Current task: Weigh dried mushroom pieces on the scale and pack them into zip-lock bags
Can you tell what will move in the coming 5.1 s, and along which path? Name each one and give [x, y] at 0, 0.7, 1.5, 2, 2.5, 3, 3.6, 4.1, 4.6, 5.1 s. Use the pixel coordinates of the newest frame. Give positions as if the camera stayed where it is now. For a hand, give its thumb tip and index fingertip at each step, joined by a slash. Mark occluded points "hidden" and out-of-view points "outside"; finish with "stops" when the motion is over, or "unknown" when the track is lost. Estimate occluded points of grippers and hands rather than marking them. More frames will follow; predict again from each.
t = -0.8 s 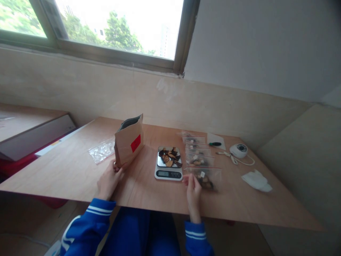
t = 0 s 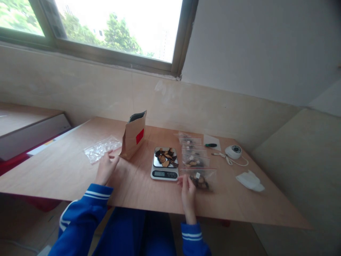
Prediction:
clear zip-lock bag: [102, 149] [102, 155] [162, 178] [154, 177] [143, 178] [143, 180] stops
small pinch of dried mushroom pieces: hidden hidden hidden hidden [171, 157] [170, 157] [172, 156] [173, 150] [141, 180] [142, 181]
left hand: [119, 156]/[112, 150] [107, 165]/[105, 169] [161, 188]/[162, 176] [139, 168]/[139, 164] [133, 173]/[130, 175] [133, 174]/[129, 163] [132, 175]/[126, 160] [134, 175]/[130, 162] stops
right hand: [186, 176]/[178, 180] [185, 177]/[178, 181] [163, 186]/[161, 184] [183, 181]/[174, 175] [165, 161]/[170, 154] [167, 160]/[169, 153] [170, 158]/[171, 152] [170, 151]/[173, 145] [155, 160]/[149, 153] [173, 167]/[168, 166]

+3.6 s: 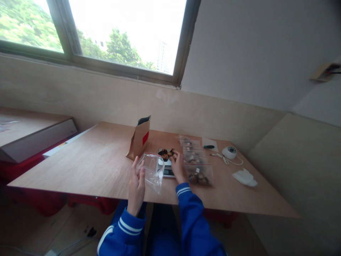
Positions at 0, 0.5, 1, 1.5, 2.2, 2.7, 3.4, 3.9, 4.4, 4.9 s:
small pinch of dried mushroom pieces: [174, 156] [176, 150] [150, 174] [150, 175] [151, 176] [148, 176] [148, 177] hidden hidden hidden
bunch of dried mushroom pieces: hidden hidden hidden [169, 154] [169, 154] [168, 155] [163, 146] [149, 174] stops
right hand: [172, 157]/[173, 153] [173, 150]/[176, 146] [163, 155]/[157, 150] [176, 165]/[171, 164] [173, 151]/[169, 149] [165, 158]/[165, 154] [164, 152]/[163, 148] [164, 154]/[166, 148] [161, 152]/[163, 150] [163, 152]/[162, 151]

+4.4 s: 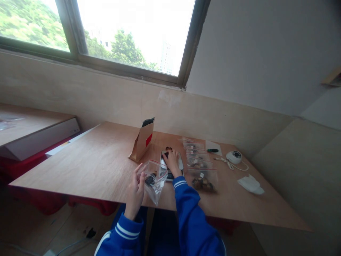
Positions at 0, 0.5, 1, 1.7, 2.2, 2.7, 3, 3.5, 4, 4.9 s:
clear zip-lock bag: [154, 180] [153, 180] [153, 181] [151, 180] [151, 180] [153, 180] [150, 180] [147, 178] [151, 181] [167, 180]
bunch of dried mushroom pieces: [167, 154] [167, 155] [162, 150] [148, 172] [147, 172] hidden hidden hidden hidden hidden
dried mushroom piece: [169, 149] [169, 149] [169, 149] [169, 149] [169, 149] [169, 149] [169, 149] [167, 148] [148, 170] hidden
left hand: [143, 173]/[142, 165] [142, 174]/[141, 165] [142, 174]/[141, 165] [139, 174]/[139, 165] [140, 174]/[139, 165] [141, 173]/[140, 164] [138, 173]/[137, 164] [134, 173]/[134, 163] [138, 173]/[138, 164] [144, 181]/[147, 173]
right hand: [164, 154]/[166, 152] [166, 155]/[166, 154] [161, 149]/[161, 148] [163, 150]/[159, 149] [167, 155]/[167, 155] [163, 154]/[161, 151] [170, 149]/[169, 147] [166, 145]/[168, 144] [165, 154]/[161, 153] [183, 180]/[182, 183]

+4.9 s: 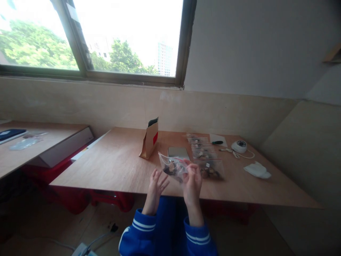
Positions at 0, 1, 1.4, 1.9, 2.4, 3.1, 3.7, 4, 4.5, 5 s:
clear zip-lock bag: [175, 168] [169, 170] [169, 171] [171, 176] [173, 178] [172, 180] [174, 176] stops
left hand: [156, 172]/[157, 166] [160, 171]/[158, 172] [156, 170]/[154, 164] [157, 164]/[159, 166] [160, 167]/[162, 168] [157, 167]/[156, 167] [157, 169]/[157, 169] [157, 170]/[156, 171] [165, 171]/[164, 169] [166, 172]/[163, 173]
right hand: [188, 167]/[188, 169] [183, 170]/[182, 167] [180, 169]/[180, 168] [188, 165]/[181, 169] [190, 166]/[185, 167] [190, 167]/[188, 166] [195, 168]/[192, 168] [196, 168]/[194, 170] [190, 167]/[191, 165] [188, 168]/[186, 165]

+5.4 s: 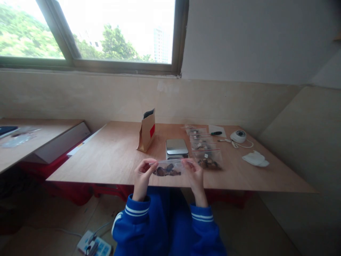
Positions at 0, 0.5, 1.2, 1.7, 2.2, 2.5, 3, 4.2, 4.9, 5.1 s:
right hand: [183, 162]/[182, 161] [185, 161]/[183, 161] [183, 163]/[183, 162] [184, 165]/[183, 164] [185, 163]/[183, 164] [185, 162]/[184, 162] [179, 162]/[178, 161] [175, 163]/[174, 161] stops

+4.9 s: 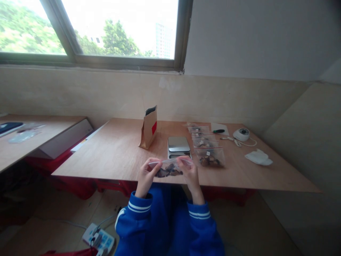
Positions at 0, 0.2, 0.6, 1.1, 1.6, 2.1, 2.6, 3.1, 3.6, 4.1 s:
right hand: [178, 159]/[177, 160] [177, 160]/[176, 160] [177, 160]/[176, 160] [172, 163]/[171, 161] [174, 162]/[174, 164] [174, 164]/[172, 162] [172, 164]/[172, 165] [171, 163]/[171, 165] stops

